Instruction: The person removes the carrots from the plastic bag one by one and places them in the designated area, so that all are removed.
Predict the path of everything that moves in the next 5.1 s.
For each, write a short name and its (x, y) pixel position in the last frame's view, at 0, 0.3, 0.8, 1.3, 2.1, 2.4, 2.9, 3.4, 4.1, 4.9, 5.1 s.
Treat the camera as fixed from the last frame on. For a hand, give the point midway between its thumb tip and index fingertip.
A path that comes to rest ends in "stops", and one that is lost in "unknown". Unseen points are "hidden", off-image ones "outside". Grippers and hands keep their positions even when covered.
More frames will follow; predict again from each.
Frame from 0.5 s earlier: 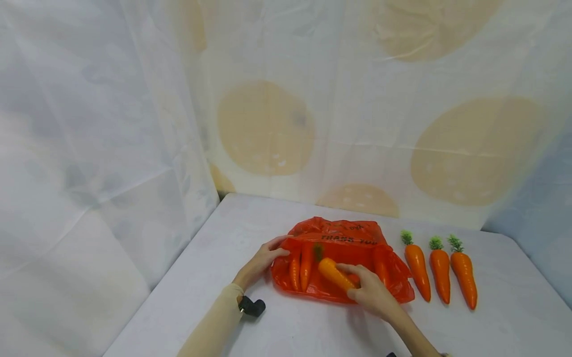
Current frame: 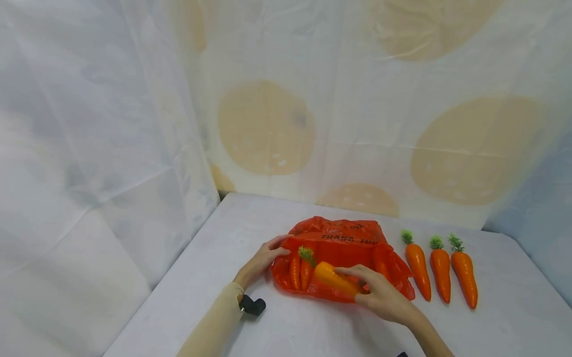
yellow-orange artificial carrot: (337, 281) (344, 274) (370, 258) (412, 252) (486, 263) (492, 268) (487, 277) (476, 277) (477, 278) (479, 278) (487, 280)
right hand: (344, 283) (352, 276) (380, 262) (418, 250) (494, 264) (501, 271) (496, 282) (482, 283) (483, 283) (474, 275) (460, 268)

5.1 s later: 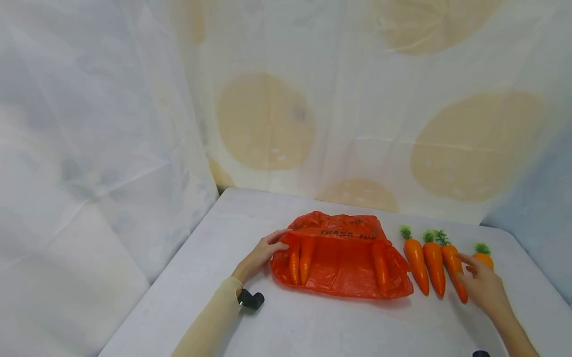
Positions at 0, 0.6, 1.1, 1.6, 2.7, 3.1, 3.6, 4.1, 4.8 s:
orange artificial carrot: (382, 266) (382, 266) (382, 266) (378, 265) (376, 263) (365, 262) (354, 260) (347, 263) (347, 257)
right hand: (459, 264) (412, 257) (382, 257) (372, 262) (375, 264) (364, 261) (358, 261) stops

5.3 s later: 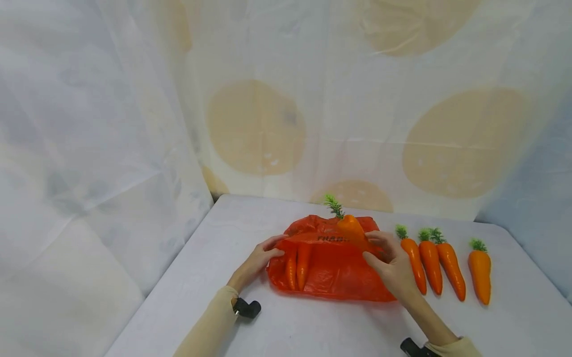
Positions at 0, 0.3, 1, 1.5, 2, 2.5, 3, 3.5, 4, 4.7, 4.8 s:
orange artificial carrot: (357, 236) (381, 229) (434, 237) (485, 248) (503, 262) (498, 266) (486, 267) stops
right hand: (367, 243) (388, 234) (442, 240) (494, 252) (511, 269) (504, 273) (492, 273) (491, 275) (490, 268) (420, 252) (406, 252)

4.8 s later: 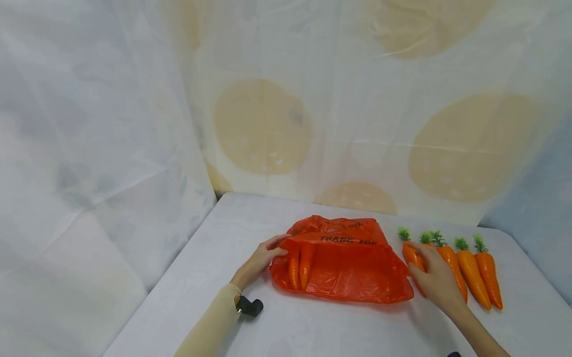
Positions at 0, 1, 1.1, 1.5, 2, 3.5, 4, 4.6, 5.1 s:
orange artificial carrot: (306, 264) (306, 264) (306, 264) (306, 264) (305, 263) (310, 261) (315, 263) (325, 263) (334, 267)
right hand: (409, 254) (325, 269) (320, 266) (307, 263) (300, 263) (312, 263) (316, 267) (329, 266) (339, 271)

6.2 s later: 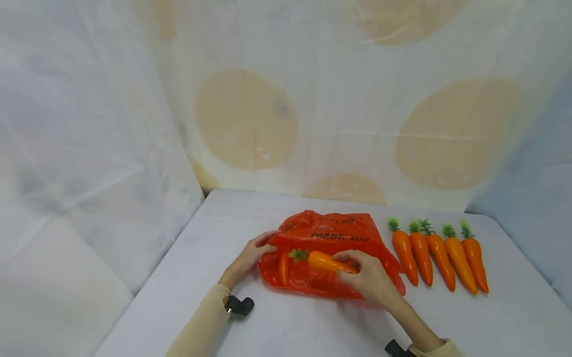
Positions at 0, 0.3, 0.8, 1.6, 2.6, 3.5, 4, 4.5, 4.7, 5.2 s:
orange artificial carrot: (330, 264) (338, 255) (362, 245) (434, 226) (495, 252) (486, 260) stops
right hand: (338, 265) (347, 257) (369, 247) (442, 230) (505, 256) (495, 264) (490, 263) (486, 256) (476, 251) (447, 240)

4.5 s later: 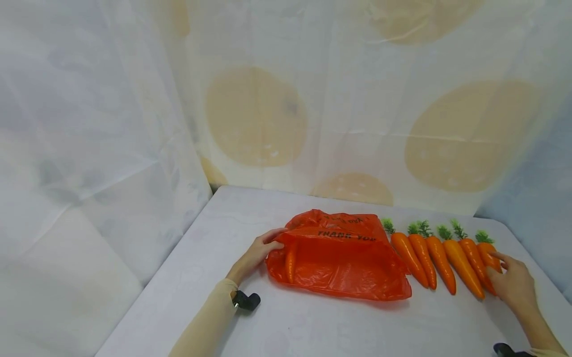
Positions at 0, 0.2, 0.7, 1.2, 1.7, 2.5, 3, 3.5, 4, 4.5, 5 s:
orange artificial carrot: (290, 261) (290, 261) (290, 261) (290, 261) (290, 261) (290, 261) (290, 261) (291, 262) (295, 258) (304, 255) (314, 252)
right hand: (495, 261) (485, 254) (456, 243) (423, 237) (396, 239) (322, 257) (291, 261) (289, 265) (295, 262) (306, 255) (317, 253)

